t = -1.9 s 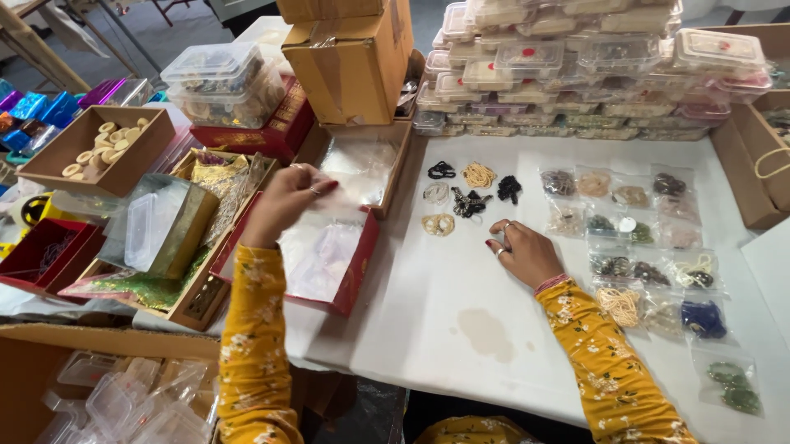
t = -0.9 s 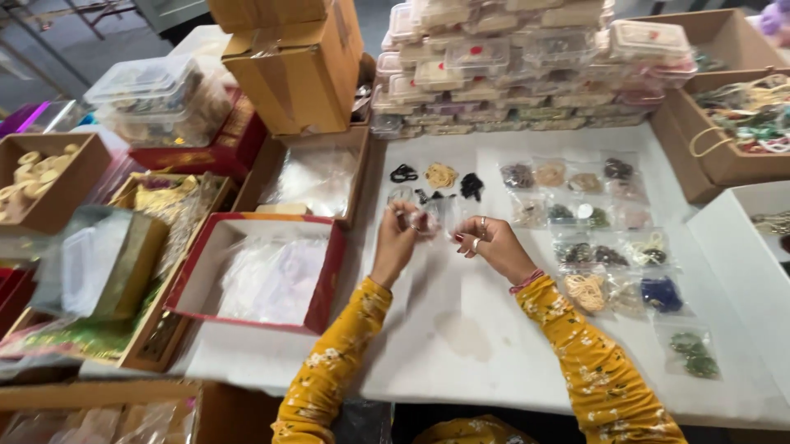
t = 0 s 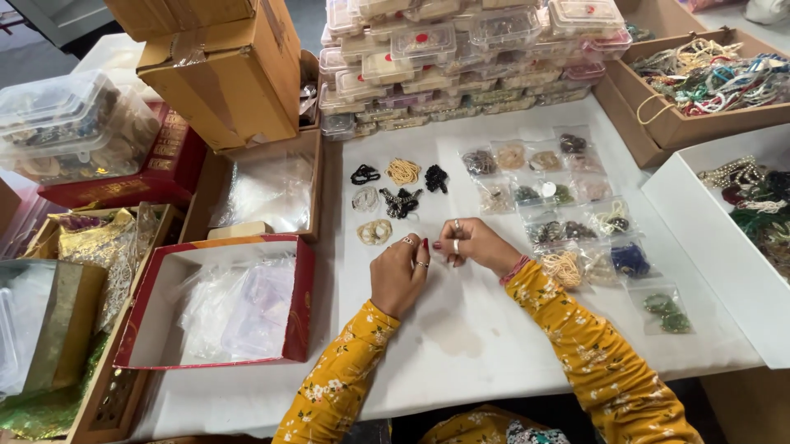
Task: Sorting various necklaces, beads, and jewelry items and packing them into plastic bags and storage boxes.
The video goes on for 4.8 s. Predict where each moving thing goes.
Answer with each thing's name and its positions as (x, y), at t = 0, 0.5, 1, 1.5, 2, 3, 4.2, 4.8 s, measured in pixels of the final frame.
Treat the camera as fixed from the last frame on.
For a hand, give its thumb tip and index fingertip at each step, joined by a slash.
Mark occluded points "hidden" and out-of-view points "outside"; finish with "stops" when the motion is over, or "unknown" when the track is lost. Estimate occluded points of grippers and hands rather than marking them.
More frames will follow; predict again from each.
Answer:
black and silver beaded necklace: (400, 202) (400, 202) (400, 202) (394, 207) (463, 237) (445, 248) (462, 258) (464, 267)
small clear plastic bag: (433, 253) (435, 258) (441, 262) (440, 259) (437, 254) (440, 264) (441, 280) (431, 280)
left hand: (423, 246)/(418, 252) (432, 260)/(424, 261) (457, 270)/(431, 240) (458, 272)/(431, 239) (455, 272)/(420, 234) (452, 279)/(434, 237) (447, 274)/(432, 219) (432, 260)/(421, 219)
right hand: (436, 250)/(445, 253) (440, 255)/(433, 248) (452, 260)/(447, 257) (411, 209)/(378, 198) (465, 248)/(460, 227) (449, 253)/(449, 225) (454, 246)/(450, 232) (452, 261)/(433, 236)

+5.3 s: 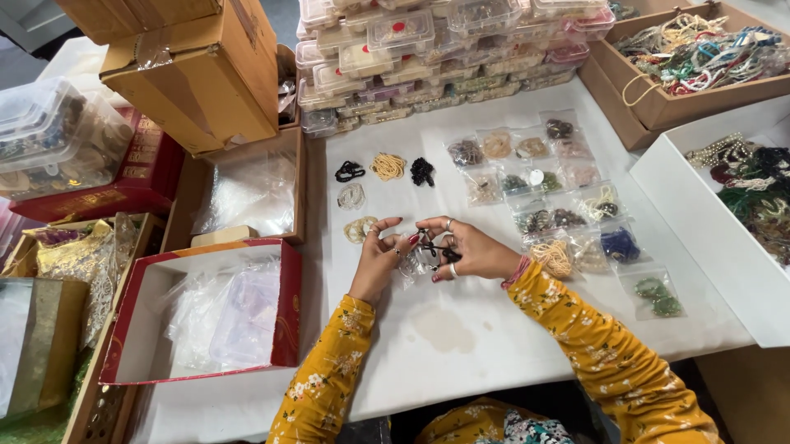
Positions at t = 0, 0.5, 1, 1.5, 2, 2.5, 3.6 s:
black and silver beaded necklace: (437, 252) (447, 254) (456, 255) (452, 260) (453, 246) stops
small clear plastic bag: (416, 264) (433, 270) (441, 269) (442, 272) (432, 278) (419, 277) (424, 277)
left hand: (408, 241)/(399, 221) (449, 305)/(419, 221) (456, 287)/(430, 226) (461, 292)/(424, 219) (442, 264)/(420, 216) (426, 255)/(423, 233) (428, 258)/(426, 236)
right hand: (438, 286)/(414, 230) (446, 243)/(439, 237) (451, 246)/(443, 235) (453, 250)/(455, 243) (452, 238)/(457, 231) (450, 237)/(437, 227) (449, 233)/(442, 228)

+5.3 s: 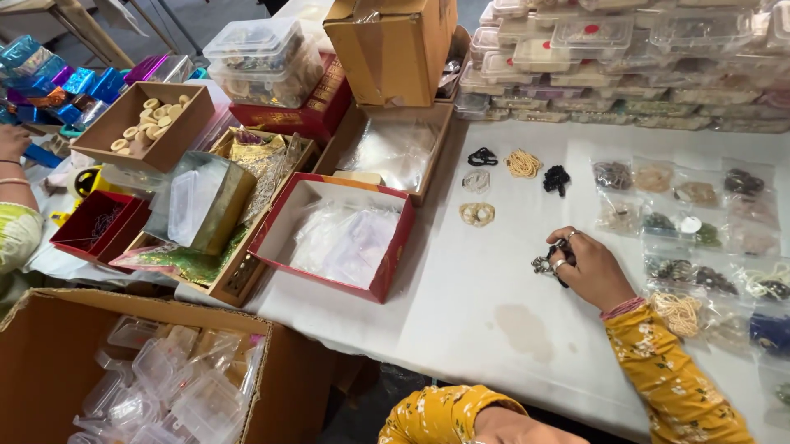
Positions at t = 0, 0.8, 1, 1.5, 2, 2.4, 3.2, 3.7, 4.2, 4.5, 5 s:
left hand: outside/(675, 415) (345, 161)/(345, 170) (359, 164)/(338, 173) (404, 159)/(397, 156) (400, 149)/(396, 147) (400, 148)/(394, 144) (423, 133)/(409, 139) (415, 124)/(412, 131) (408, 120)/(404, 133) (411, 134)/(405, 127) (446, 138)/(436, 155)

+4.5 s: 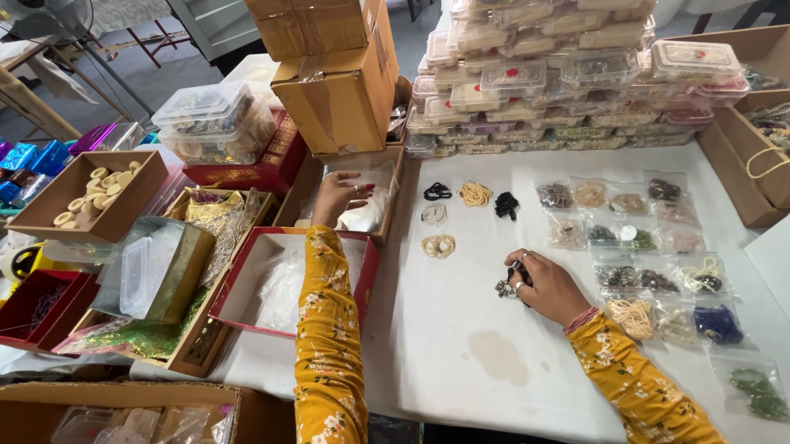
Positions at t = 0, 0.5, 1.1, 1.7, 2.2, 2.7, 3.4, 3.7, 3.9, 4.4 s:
larger clear plastic bag: (363, 192) (369, 186) (367, 174) (383, 162) (343, 173) (365, 204) (334, 135) (435, 214) (494, 267) (485, 248)
left hand: (362, 185)/(356, 178) (395, 185)/(388, 201) (367, 170)/(363, 178) (364, 164)/(362, 170) (320, 150)/(318, 157) (376, 197)/(375, 204) (336, 146)/(343, 153) (432, 200)/(427, 199) (478, 259)/(468, 253) (456, 237)/(456, 219)
right hand: (518, 280)/(511, 265) (518, 282)/(512, 266) (518, 263)/(515, 254) (518, 266)/(515, 255) (517, 267)/(515, 257) (516, 267)/(513, 258) (514, 271)/(511, 256) (524, 262)/(513, 233) (549, 253)/(525, 221) (524, 256)/(518, 256)

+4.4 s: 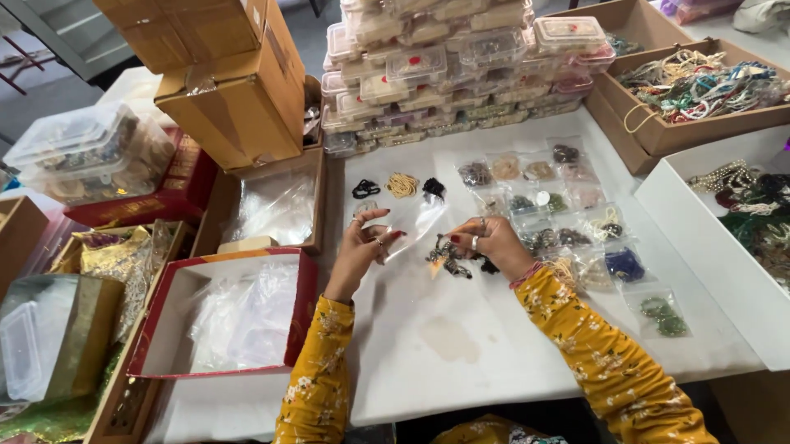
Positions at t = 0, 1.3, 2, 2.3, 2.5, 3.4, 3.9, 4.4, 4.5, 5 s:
black and silver beaded necklace: (452, 258) (452, 258) (452, 258) (452, 258) (452, 258) (452, 258) (452, 258) (446, 256) (448, 258) (469, 230)
larger clear plastic bag: (420, 237) (421, 221) (434, 264) (429, 246) (434, 246) (420, 243) (432, 256) (419, 248) stops
left hand: (390, 232)/(387, 214) (365, 216)/(377, 215) (443, 258)/(435, 242) (416, 235)/(421, 224) (419, 238)/(424, 222) (464, 286)/(466, 252) (450, 293)/(438, 224) (431, 272)/(400, 209) (433, 275)/(403, 211) (435, 279)/(406, 213)
right hand: (457, 237)/(452, 238) (473, 215)/(468, 216) (449, 242)/(456, 248) (457, 232)/(459, 230) (462, 232)/(472, 223) (439, 281)/(430, 250) (440, 268)/(433, 243) (445, 270)/(448, 236) (447, 274)/(449, 244) (471, 234)/(481, 198)

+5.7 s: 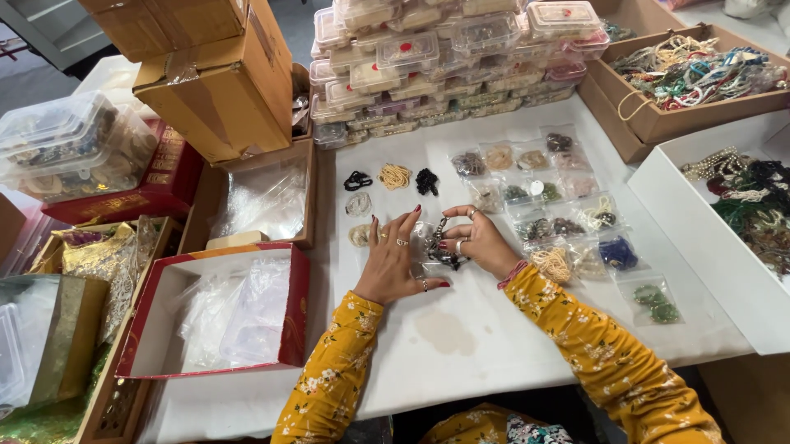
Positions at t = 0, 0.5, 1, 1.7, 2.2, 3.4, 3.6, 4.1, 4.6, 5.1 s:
black and silver beaded necklace: (443, 245) (440, 249) (445, 251) (441, 251) (441, 252) (443, 248) (443, 248) (442, 248) (440, 249) (438, 230)
larger clear plastic bag: (422, 249) (424, 253) (425, 254) (425, 254) (417, 253) (414, 242) (404, 236) (414, 251) (413, 231) (415, 225)
left hand: (447, 288)/(414, 210) (450, 289)/(418, 211) (450, 289)/(420, 211) (449, 286)/(419, 211) (443, 275)/(407, 204) (409, 237)/(402, 217) (440, 252)/(416, 238) (421, 241)/(417, 241) (435, 248)/(429, 248) (430, 259)/(423, 247)
right hand: (446, 246)/(445, 216) (446, 247)/(445, 219) (455, 243)/(446, 223) (448, 252)/(445, 243) (442, 257)/(428, 245) (450, 247)/(436, 234) (450, 246)/(435, 235) (454, 251)/(434, 239) (449, 245)/(430, 224) (455, 231)/(446, 213)

